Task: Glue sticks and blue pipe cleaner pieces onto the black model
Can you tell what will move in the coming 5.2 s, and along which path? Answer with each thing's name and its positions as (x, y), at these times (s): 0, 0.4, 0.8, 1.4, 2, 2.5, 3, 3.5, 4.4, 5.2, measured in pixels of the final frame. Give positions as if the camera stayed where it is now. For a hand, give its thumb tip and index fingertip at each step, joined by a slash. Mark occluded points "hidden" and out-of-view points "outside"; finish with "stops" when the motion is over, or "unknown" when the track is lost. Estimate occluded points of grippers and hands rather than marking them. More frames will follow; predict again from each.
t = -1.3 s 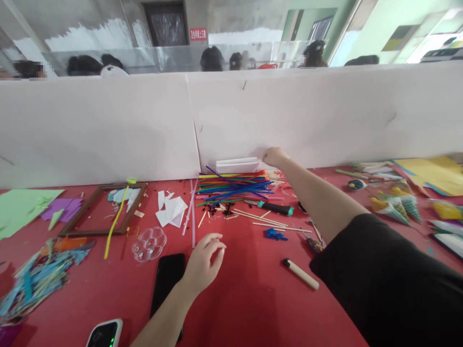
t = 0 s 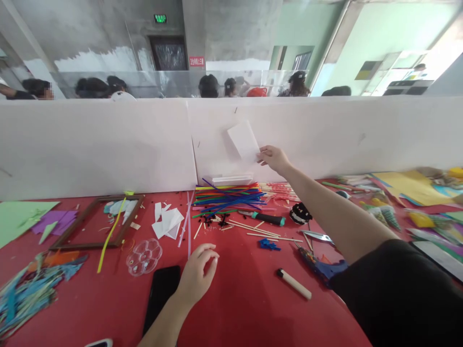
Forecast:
white rectangular foam board: (244, 141) (233, 177) (233, 179) (248, 129) (218, 274) (270, 326) (279, 333) (248, 322) (240, 314) (240, 316)
thin wooden stick: (198, 230) (198, 230) (198, 230) (198, 230) (198, 230) (198, 230) (198, 230) (194, 233) (225, 229) hidden
left hand: (214, 259)/(218, 258) (214, 258)/(219, 258) (214, 257)/(218, 257) (214, 253)/(216, 251) (213, 255)/(200, 236) (219, 264)/(214, 275) outside/(272, 331) outside/(236, 316) (233, 318)/(234, 314) (234, 269)/(232, 251)
right hand: (255, 154)/(256, 154) (247, 172)/(247, 168) (244, 173)/(245, 169) (250, 147)/(252, 152) (230, 198)/(232, 197) (229, 186)/(229, 181) unknown

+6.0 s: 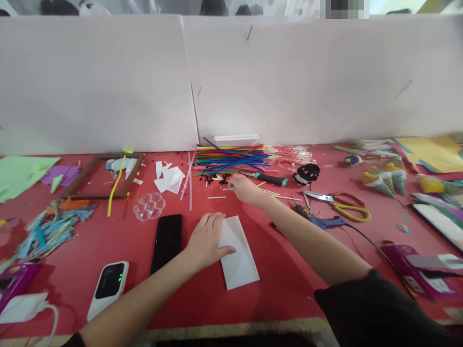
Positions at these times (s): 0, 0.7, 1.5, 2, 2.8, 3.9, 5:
white rectangular foam board: (237, 253) (240, 269) stops
thin wooden stick: (216, 198) (216, 198) (216, 198) (216, 198) (225, 194) (230, 239) (238, 243)
short wooden stick piece: (234, 192) (235, 213) (217, 218) (208, 214) hidden hidden hidden
left hand: (237, 247)/(227, 218) (228, 232)/(222, 221) (213, 220)/(210, 222) (208, 215)/(204, 216) (237, 271)/(226, 229) (229, 251)/(230, 239) (229, 254)/(228, 234)
right hand: (227, 189)/(226, 187) (237, 216)/(233, 215) (228, 187)/(225, 187) (209, 213)/(209, 213) (232, 197)/(230, 201) (234, 242)/(232, 244) (248, 248)/(249, 250)

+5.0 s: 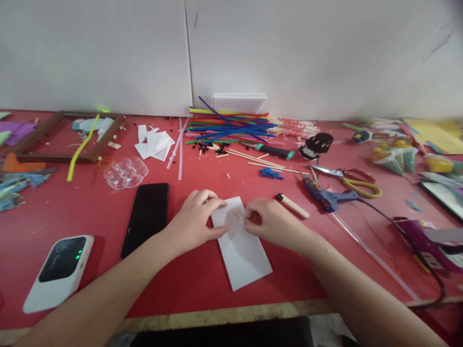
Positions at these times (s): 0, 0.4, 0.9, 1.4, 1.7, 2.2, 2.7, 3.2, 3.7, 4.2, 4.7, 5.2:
thin wooden stick: (238, 216) (238, 215) (235, 209) (214, 165) stops
left hand: (227, 228)/(226, 206) (226, 228)/(226, 206) (229, 225)/(230, 201) (227, 222)/(224, 201) (225, 222)/(224, 202) (225, 221)/(223, 201) (225, 221)/(229, 212) (228, 226)/(234, 223) (226, 226)/(233, 226) (230, 224)/(231, 224) (228, 221)/(232, 219) (224, 219)/(229, 220)
right hand: (250, 222)/(251, 223) (250, 220)/(249, 221) (241, 204)/(239, 210) (220, 157)/(215, 160) (223, 154)/(222, 157) (239, 207)/(234, 212) (239, 212)/(232, 217) (238, 211)/(235, 212) (247, 207)/(245, 198) (241, 212)/(242, 213) (254, 198)/(246, 203) (249, 188)/(237, 184)

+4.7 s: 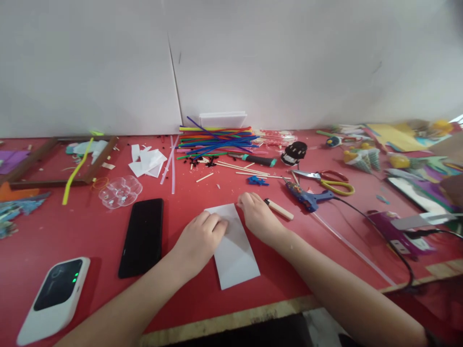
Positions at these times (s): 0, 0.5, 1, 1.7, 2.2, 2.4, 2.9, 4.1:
white rectangular foam board: (232, 247) (233, 249) (234, 242) (224, 247) (224, 248) (224, 247) (224, 249) (218, 251)
black and teal utility knife: (259, 160) (259, 160) (259, 160) (259, 160) (259, 160) (259, 160) (252, 159) (259, 231)
left hand: (220, 229)/(224, 227) (215, 227)/(221, 228) (217, 230)/(223, 229) (215, 226)/(220, 226) (216, 219)/(220, 217) (214, 218)/(221, 218) (227, 238)/(223, 225) (236, 284)/(234, 258)
right hand: (242, 205)/(236, 210) (236, 196)/(226, 193) (230, 182)/(226, 190) (217, 171)/(216, 180) (239, 156)/(233, 156) (250, 150)/(245, 149) (256, 163)/(250, 154) (246, 241)/(248, 242)

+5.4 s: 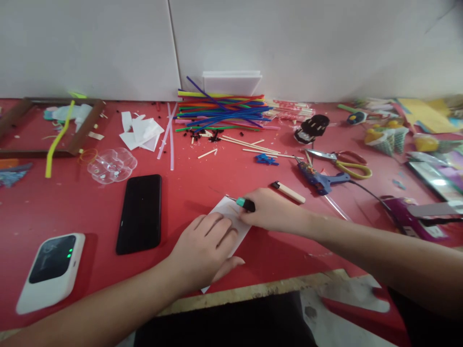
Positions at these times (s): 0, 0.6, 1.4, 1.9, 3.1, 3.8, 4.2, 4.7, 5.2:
white rectangular foam board: (217, 236) (224, 226) (218, 227) (213, 241) stops
black and teal utility knife: (251, 206) (277, 187) (260, 205) (255, 210) (255, 207) (271, 218) (279, 228) (278, 235) (275, 236)
short wooden stick piece: hidden (250, 187) (239, 208) hidden hidden (240, 217) stops
left hand: (242, 258)/(234, 234) (226, 240)/(233, 218) (225, 258)/(234, 239) (232, 235)/(235, 231) (233, 235)/(236, 226) (239, 242)/(235, 231) (240, 242)/(243, 221) (240, 245)/(240, 219) (240, 245)/(239, 218)
right hand: (244, 215)/(254, 216) (255, 197)/(260, 199) (250, 214)/(262, 216) (242, 219)/(253, 219) (245, 216)/(253, 218) (243, 207)/(244, 203) (262, 219)/(253, 212) (264, 231)/(239, 210) (261, 231)/(238, 213)

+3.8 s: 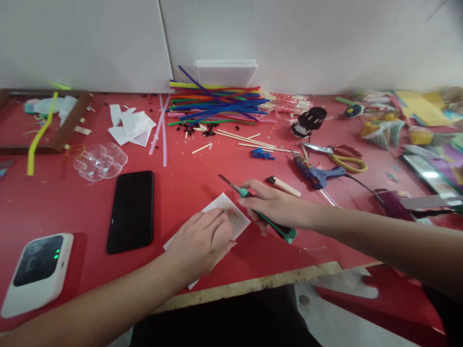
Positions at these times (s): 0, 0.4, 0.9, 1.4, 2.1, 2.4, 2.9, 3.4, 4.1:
black and teal utility knife: (265, 214) (274, 224) (272, 231) (269, 231) (270, 234) (269, 234) (270, 236) (270, 238) (271, 240)
left hand: (234, 238)/(229, 227) (234, 238)/(237, 217) stops
right hand: (237, 202)/(239, 199) (257, 214)/(248, 207) (259, 226)/(234, 206) (256, 227)/(233, 209) (256, 230)/(231, 209) (259, 230)/(233, 209) (266, 234)/(236, 212) (264, 237)/(236, 211) (274, 244)/(241, 221)

